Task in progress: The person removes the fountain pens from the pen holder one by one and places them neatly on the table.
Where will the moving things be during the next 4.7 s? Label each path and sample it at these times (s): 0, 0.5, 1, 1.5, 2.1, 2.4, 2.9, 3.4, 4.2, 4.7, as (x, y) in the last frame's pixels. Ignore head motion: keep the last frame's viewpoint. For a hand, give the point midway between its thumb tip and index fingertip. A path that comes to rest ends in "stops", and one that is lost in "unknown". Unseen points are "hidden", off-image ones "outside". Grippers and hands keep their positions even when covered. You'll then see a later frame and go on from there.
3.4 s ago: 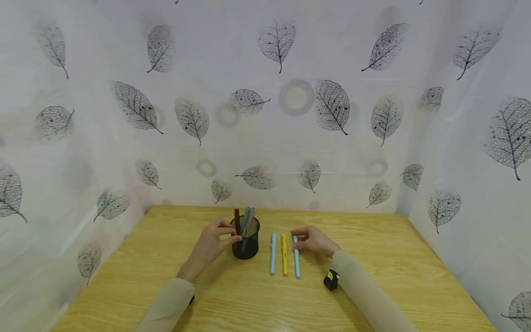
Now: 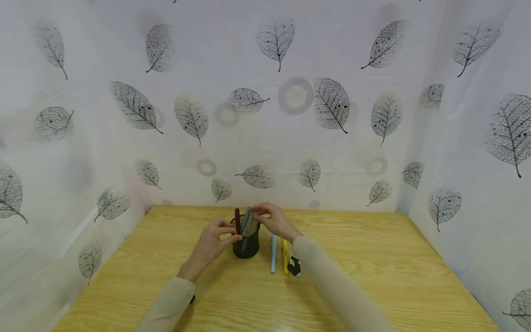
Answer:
pinkish-grey fountain pen: (248, 228) (249, 229) (250, 230) (251, 230) (251, 230) (252, 230) (253, 229) (258, 222) (264, 215) (270, 218)
right hand: (252, 214) (253, 216) (254, 217) (256, 219) (256, 217) (260, 217) (260, 213) (264, 206) (270, 199) (273, 198)

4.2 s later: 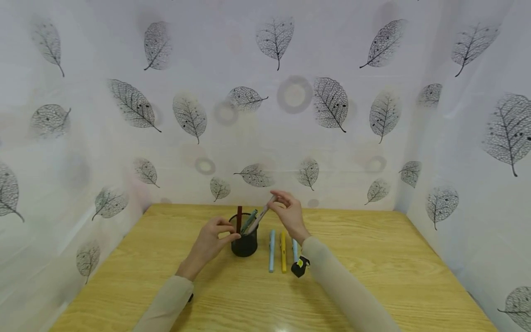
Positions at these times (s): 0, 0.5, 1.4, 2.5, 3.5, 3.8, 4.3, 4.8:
pinkish-grey fountain pen: (262, 214) (269, 217) (284, 230) (300, 237) (307, 251) stops
right hand: (269, 198) (271, 197) (283, 210) (297, 216) (300, 235) (300, 236) (299, 238) (300, 240)

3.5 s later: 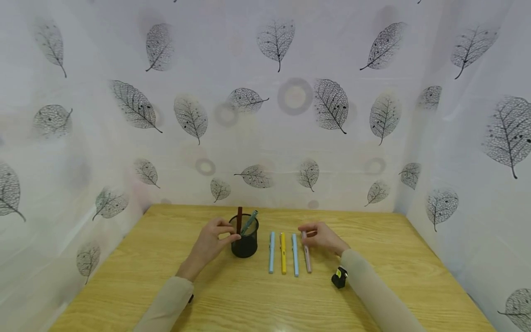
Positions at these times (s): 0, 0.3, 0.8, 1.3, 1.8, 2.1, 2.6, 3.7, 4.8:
right hand: (300, 236) (300, 237) (299, 239) (300, 241) (301, 242) (301, 241) (304, 231) (281, 229) (259, 216)

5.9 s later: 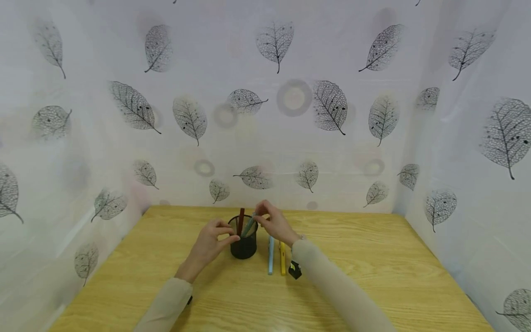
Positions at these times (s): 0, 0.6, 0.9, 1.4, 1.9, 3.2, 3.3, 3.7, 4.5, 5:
teal green fountain pen: (248, 229) (249, 229) (253, 226) (258, 219) (260, 216) (285, 219) (287, 221) (297, 224) (305, 236) (310, 239)
right hand: (253, 216) (254, 212) (259, 210) (264, 204) (269, 203) (290, 203) (293, 203) (299, 204) (303, 216) (305, 219)

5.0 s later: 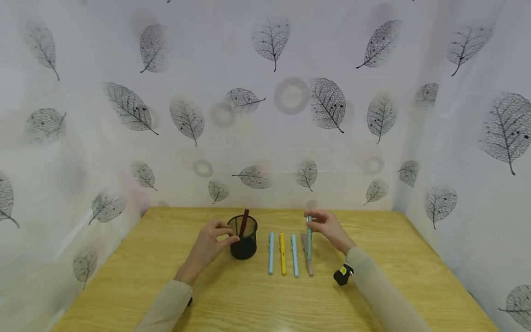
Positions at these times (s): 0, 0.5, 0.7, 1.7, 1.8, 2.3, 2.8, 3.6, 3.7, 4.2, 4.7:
teal green fountain pen: (309, 239) (314, 247) (315, 251) (320, 256) (320, 256) (319, 256) stops
right hand: (305, 219) (307, 227) (308, 230) (311, 239) (312, 239) (313, 240) (313, 239) (307, 225) (303, 224) (284, 226) (275, 224)

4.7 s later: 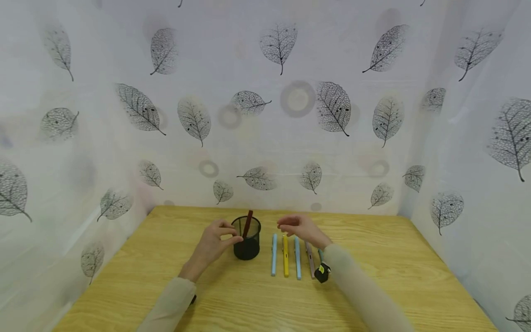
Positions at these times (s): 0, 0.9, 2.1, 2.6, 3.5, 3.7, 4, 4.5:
dark red fountain pen: (246, 229) (246, 229) (246, 229) (246, 228) (246, 228) (246, 228) (249, 227) (259, 220)
right hand: (279, 225) (263, 224) (250, 213) (247, 214) (245, 217) (246, 217) (248, 214) (259, 205)

